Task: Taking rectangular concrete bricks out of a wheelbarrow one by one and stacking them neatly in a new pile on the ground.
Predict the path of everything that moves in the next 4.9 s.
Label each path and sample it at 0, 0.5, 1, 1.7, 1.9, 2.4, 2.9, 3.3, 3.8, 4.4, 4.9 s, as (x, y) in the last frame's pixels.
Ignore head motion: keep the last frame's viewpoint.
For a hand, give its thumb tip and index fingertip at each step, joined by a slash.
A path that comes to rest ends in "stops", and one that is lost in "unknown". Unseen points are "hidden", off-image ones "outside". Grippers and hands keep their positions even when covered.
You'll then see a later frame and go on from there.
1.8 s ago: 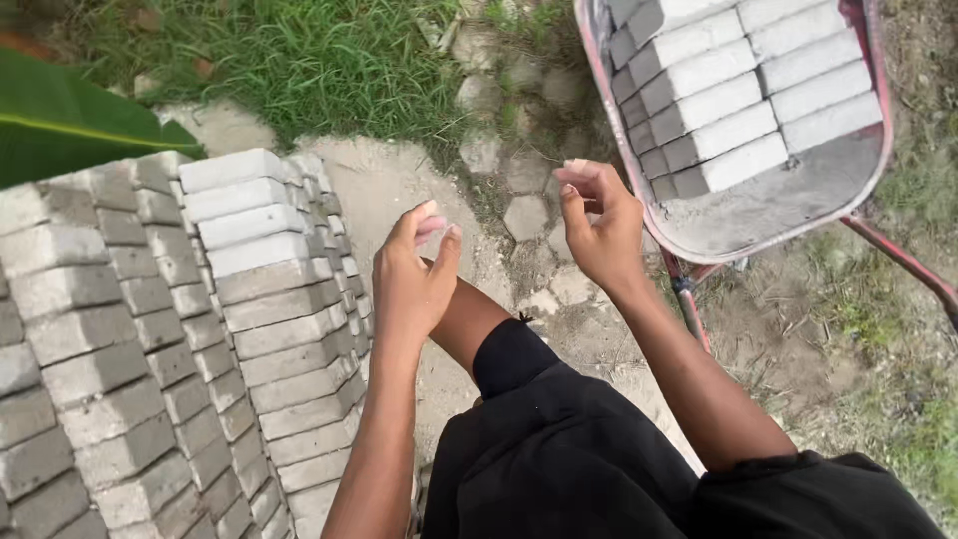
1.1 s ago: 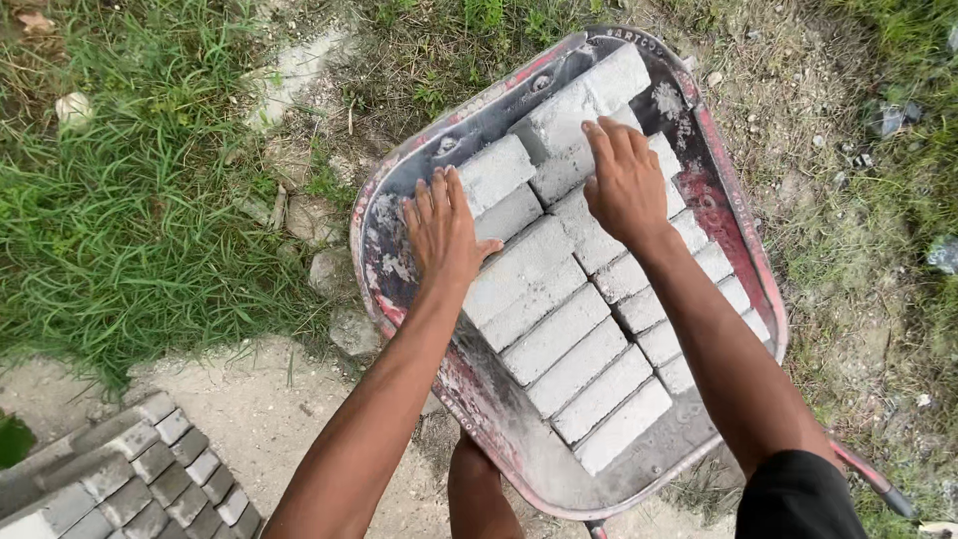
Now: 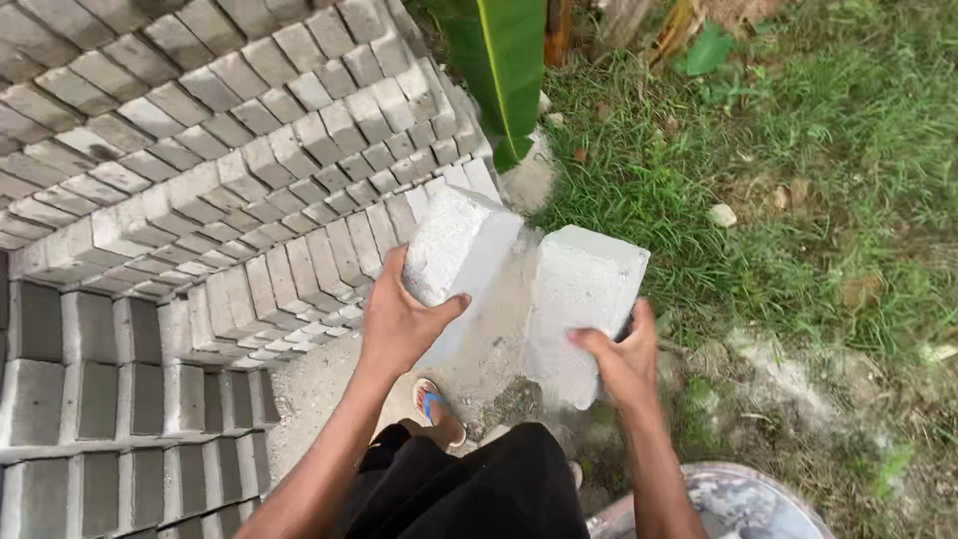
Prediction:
light gray concrete brick: (457, 262) (95, 133) outside hidden hidden hidden hidden hidden hidden hidden hidden
light gray concrete brick: (581, 311) (225, 125) outside hidden hidden hidden hidden hidden hidden hidden hidden
left hand: (463, 303)/(417, 255) (103, 149)/(51, 131) outside unknown
right hand: (551, 330)/(621, 298) (217, 126)/(248, 102) outside unknown

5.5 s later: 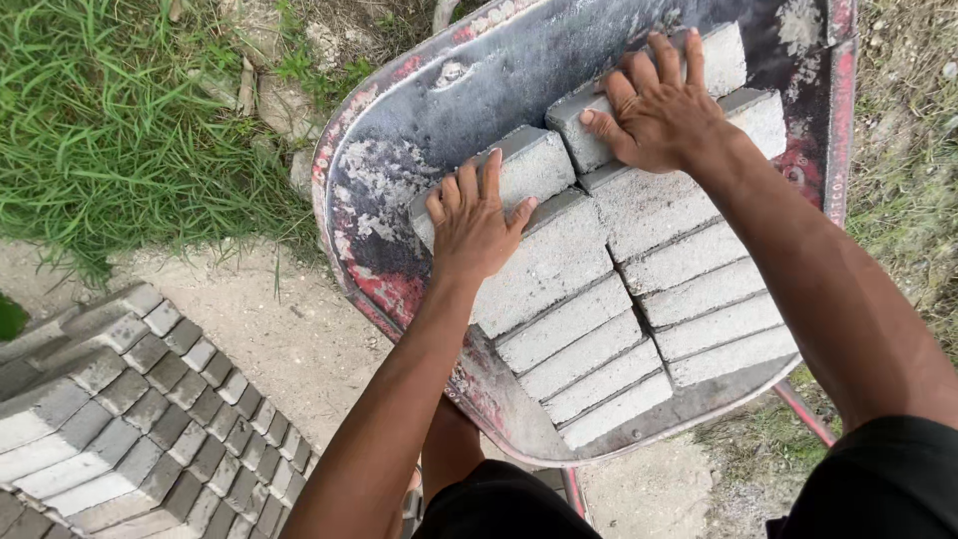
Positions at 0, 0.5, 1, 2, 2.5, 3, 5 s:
light gray concrete brick: (501, 180) (499, 191) (435, 240) outside outside outside hidden
light gray concrete brick: (651, 93) (645, 82) (630, 103) outside outside outside hidden
left hand: (533, 204)/(493, 156) (545, 201)/(485, 145) (480, 274)/(428, 210) outside outside outside (513, 305)/(485, 253)
right hand: (581, 119)/(617, 105) (588, 113)/(598, 62) (635, 170)/(598, 89) outside outside outside unknown

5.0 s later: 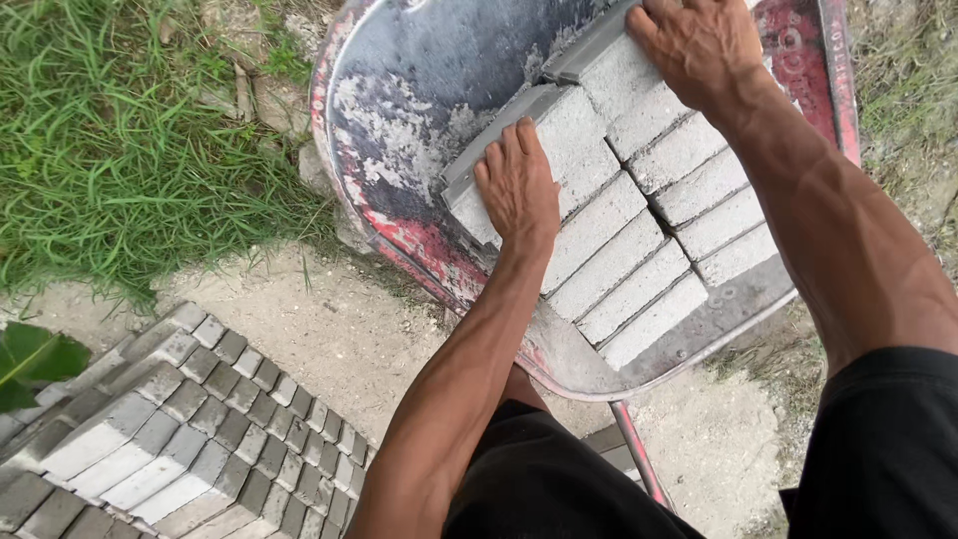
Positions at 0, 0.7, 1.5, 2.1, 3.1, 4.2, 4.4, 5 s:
light gray concrete brick: (501, 157) outside outside outside hidden outside stops
light gray concrete brick: hidden (350, 442) outside outside outside stops
light gray concrete brick: hidden hidden hidden hidden hidden (679, 322) (651, 385) outside
light gray concrete brick: hidden hidden hidden hidden hidden hidden (772, 291) outside
left hand: (555, 192)/(519, 132) outside outside outside (678, 377)/(660, 348) (672, 357)/(657, 325) (657, 418)/(613, 399) outside

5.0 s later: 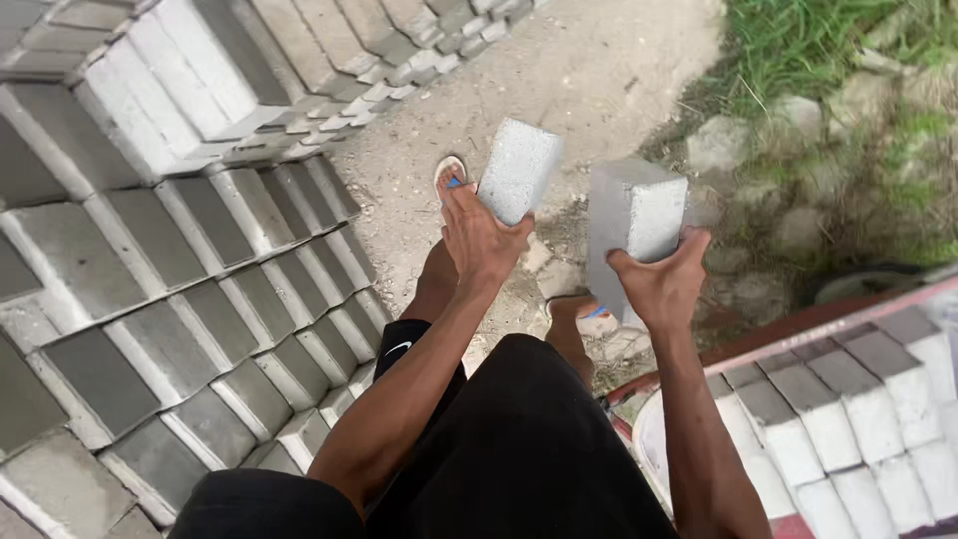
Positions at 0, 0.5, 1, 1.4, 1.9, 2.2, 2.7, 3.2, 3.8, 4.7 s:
light gray concrete brick: (516, 177) (258, 14) (269, 22) stops
light gray concrete brick: (635, 237) (383, 67) outside outside stops
light gray concrete brick: hidden hidden hidden hidden (713, 428) (713, 428) (718, 427) (713, 436) (749, 378) outside
light gray concrete brick: hidden hidden hidden hidden (786, 512) (786, 512) (767, 499) (757, 499) (820, 475) outside
left hand: (530, 221)/(475, 195) (297, 29)/(242, 36) (302, 113)/(282, 125) (458, 116)/(451, 114) (746, 466)/(758, 442) (721, 457)/(755, 455) (703, 436)/(751, 439) (695, 438)/(747, 442) (742, 432)/(729, 371) outside
right hand: (621, 262)/(677, 239) (358, 79)/(397, 37) outside (498, 111)/(502, 85) (733, 482)/(758, 476) (745, 501)/(766, 488) (746, 499)/(772, 490) (735, 503)/(774, 487) (787, 496)/(829, 496) outside

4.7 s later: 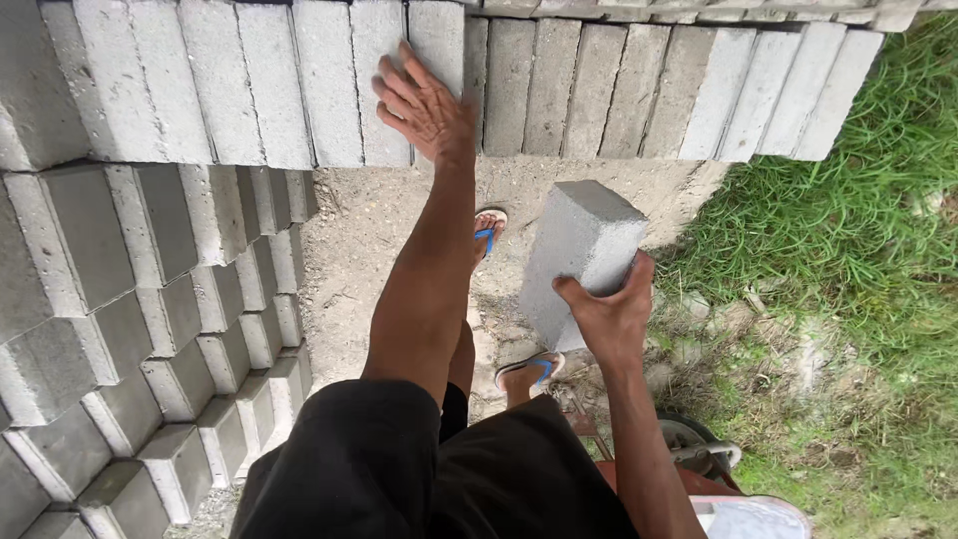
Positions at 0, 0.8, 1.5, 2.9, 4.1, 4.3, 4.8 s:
light gray concrete brick: (437, 67) (417, 85) stops
light gray concrete brick: (581, 262) (470, 81) stops
light gray concrete brick: hidden hidden outside outside (517, 73) (528, 84) (528, 84)
light gray concrete brick: hidden hidden outside outside (678, 198) (606, 107) (578, 78)
left hand: (471, 93)/(399, 43) (609, 289)/(598, 258) outside outside (549, 95)/(473, 52) (522, 157)/(456, 139) (699, 266)/(688, 235)
right hand: (562, 271)/(617, 246) (633, 282)/(656, 261) outside outside (656, 209)/(714, 191) (578, 116)/(633, 109) (730, 234)/(764, 216)

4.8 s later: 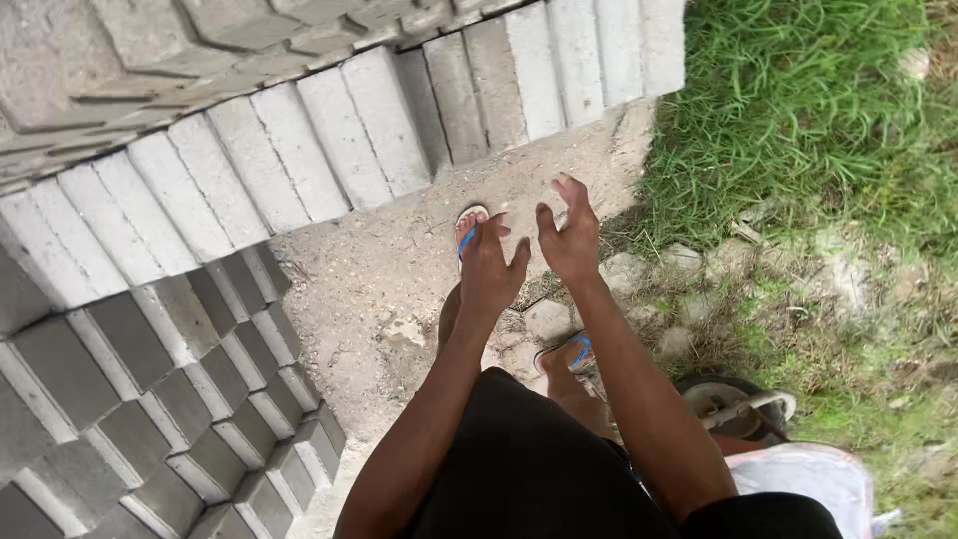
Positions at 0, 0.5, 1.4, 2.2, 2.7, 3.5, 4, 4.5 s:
light gray concrete brick: (742, 509) (742, 509) (761, 517) (851, 498) (674, 266) (403, 118) (407, 130) (458, 112)
light gray concrete brick: outside outside outside outside (811, 375) (526, 136) (450, 106) (505, 88)
left hand: (528, 250)/(509, 226) (799, 519)/(807, 483) outside/(767, 502) (820, 516)/(838, 477) (674, 306)/(627, 278) (434, 142)/(359, 157) (453, 186)/(461, 192) (668, 267)/(646, 258)
right hand: (542, 211)/(560, 185) (791, 526)/(814, 521) outside/(766, 524) outside (798, 401)/(848, 372) (506, 146)/(551, 113) (471, 113)/(479, 120) (724, 274)/(730, 259)

